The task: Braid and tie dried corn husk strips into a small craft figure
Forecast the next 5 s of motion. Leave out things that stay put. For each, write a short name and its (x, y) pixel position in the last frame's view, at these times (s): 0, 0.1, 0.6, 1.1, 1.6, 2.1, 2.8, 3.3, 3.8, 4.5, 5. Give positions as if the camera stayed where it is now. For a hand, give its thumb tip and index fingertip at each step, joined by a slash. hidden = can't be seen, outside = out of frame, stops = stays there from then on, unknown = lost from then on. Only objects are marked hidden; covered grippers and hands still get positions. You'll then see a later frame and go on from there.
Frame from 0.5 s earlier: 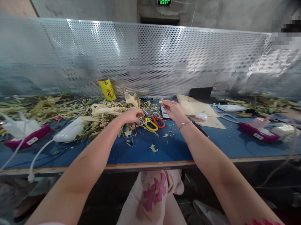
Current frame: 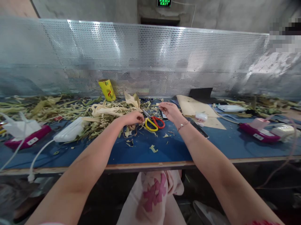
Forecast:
small pale corn husk figure: (159, 105) (157, 105) (148, 106) (149, 109) (149, 108) (149, 107) (150, 108) (148, 107) stops
ball of brown twine: (132, 127) (132, 126) (133, 129) (135, 131) (135, 131) (136, 131) (137, 131) (137, 132) stops
left hand: (141, 123)/(144, 122) (142, 118)/(144, 117) (151, 111)/(149, 110) (153, 110)/(153, 112) (154, 111)/(151, 112) (152, 109)/(148, 108) (155, 113)/(153, 112) (152, 108)/(151, 109) (151, 109)/(151, 108) (150, 107)/(151, 109) (150, 106)/(149, 111)
right hand: (159, 104)/(161, 104) (159, 104)/(160, 105) (154, 105)/(156, 103) (155, 107)/(151, 107) (154, 108)/(149, 108) (153, 108)/(150, 108) (153, 107)/(152, 107) (154, 107)/(150, 108) (151, 108)/(151, 106) (152, 108)/(152, 107) (151, 108)/(155, 106)

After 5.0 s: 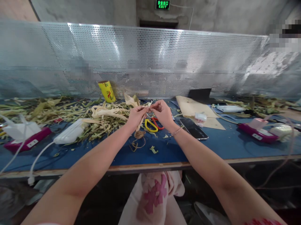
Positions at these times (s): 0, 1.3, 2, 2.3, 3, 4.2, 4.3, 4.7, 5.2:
small pale corn husk figure: (148, 107) (148, 109) (149, 110) (149, 109) (149, 108) (151, 111) (150, 112) (138, 104) (139, 105)
left hand: (150, 107)/(149, 112) (150, 108)/(148, 113) (148, 111)/(150, 111) (148, 111)/(151, 110) (152, 110)/(151, 107) (151, 114)/(152, 115) (150, 113)/(151, 114) (140, 105)/(139, 105) (142, 106)/(140, 106)
right hand: (151, 109)/(155, 107) (152, 109)/(150, 109) (151, 112)/(152, 115) (152, 110)/(154, 112) (152, 108)/(154, 112) (152, 112)/(156, 114) (151, 112)/(155, 114) (144, 123)/(139, 123) (143, 119)/(144, 120)

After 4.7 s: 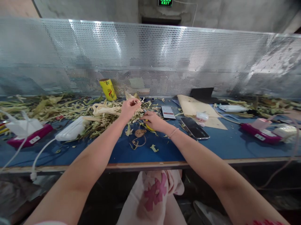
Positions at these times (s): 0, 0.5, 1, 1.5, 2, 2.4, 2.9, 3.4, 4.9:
small pale corn husk figure: (139, 102) (140, 103) (142, 110) (143, 108) (144, 109) (139, 107) (143, 109) (143, 107) (146, 109)
ball of brown twine: (140, 133) (140, 131) stops
left hand: (141, 103)/(139, 103) (143, 104)/(141, 104) (144, 109)/(142, 109) (145, 107)/(143, 107) (146, 108)/(143, 108) (141, 104)/(138, 103) (146, 106)/(144, 105) (148, 106)/(144, 106) (150, 109)/(148, 110)
right hand: (144, 121)/(140, 122) (144, 118)/(145, 119) (148, 111)/(148, 112) (146, 115)/(149, 117) (145, 116)/(147, 111) (150, 113)/(148, 109) (145, 113)/(147, 116) (153, 104)/(152, 108) (148, 110)/(146, 107)

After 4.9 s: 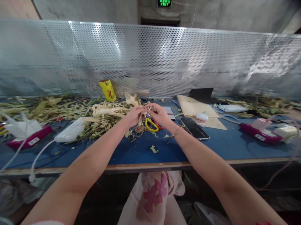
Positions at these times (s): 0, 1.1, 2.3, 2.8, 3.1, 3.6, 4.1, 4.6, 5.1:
right hand: (148, 111)/(145, 108) (148, 108)/(149, 109) (152, 110)/(151, 112) (151, 109)/(151, 111) (151, 109)/(151, 111) (153, 108)/(153, 110) (152, 113)/(151, 113) (152, 110)/(151, 110) (151, 107)/(150, 109)

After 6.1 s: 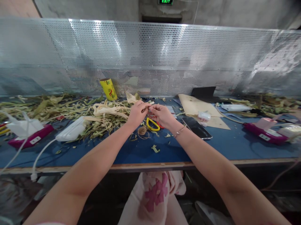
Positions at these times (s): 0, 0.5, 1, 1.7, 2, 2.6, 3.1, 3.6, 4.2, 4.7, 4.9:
right hand: (149, 108)/(151, 110) (148, 107)/(150, 110) (149, 107)/(151, 105) (153, 109)/(150, 107) stops

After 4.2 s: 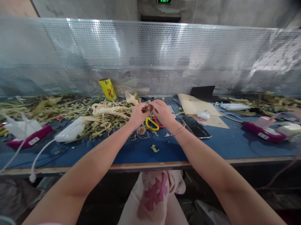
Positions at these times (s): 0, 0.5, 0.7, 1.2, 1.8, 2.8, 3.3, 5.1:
left hand: (149, 110)/(151, 110) (149, 108)/(149, 108) (149, 109)/(150, 108) (151, 108)/(150, 105) (148, 107)/(149, 107) (147, 106)/(147, 107) (148, 105)/(147, 105) (146, 105)/(146, 108)

